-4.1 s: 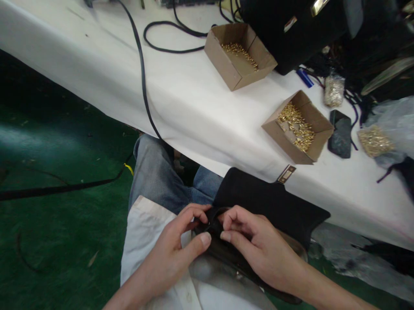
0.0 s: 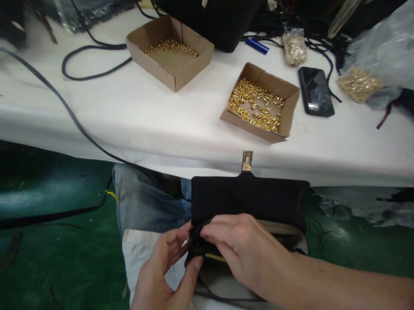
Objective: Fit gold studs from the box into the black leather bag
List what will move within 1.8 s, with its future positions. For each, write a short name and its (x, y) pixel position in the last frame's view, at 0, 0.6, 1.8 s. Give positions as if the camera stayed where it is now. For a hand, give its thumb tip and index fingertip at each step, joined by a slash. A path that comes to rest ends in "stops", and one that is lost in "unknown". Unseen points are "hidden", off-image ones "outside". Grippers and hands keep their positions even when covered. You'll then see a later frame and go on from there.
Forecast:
black leather bag with gold clasp: (249, 220) (252, 222) (255, 225)
left hand: (194, 253)/(189, 237) (193, 258)/(194, 258) (198, 261)/(201, 262)
right hand: (214, 239)/(203, 251) (211, 238)/(200, 256) (220, 253)/(209, 260)

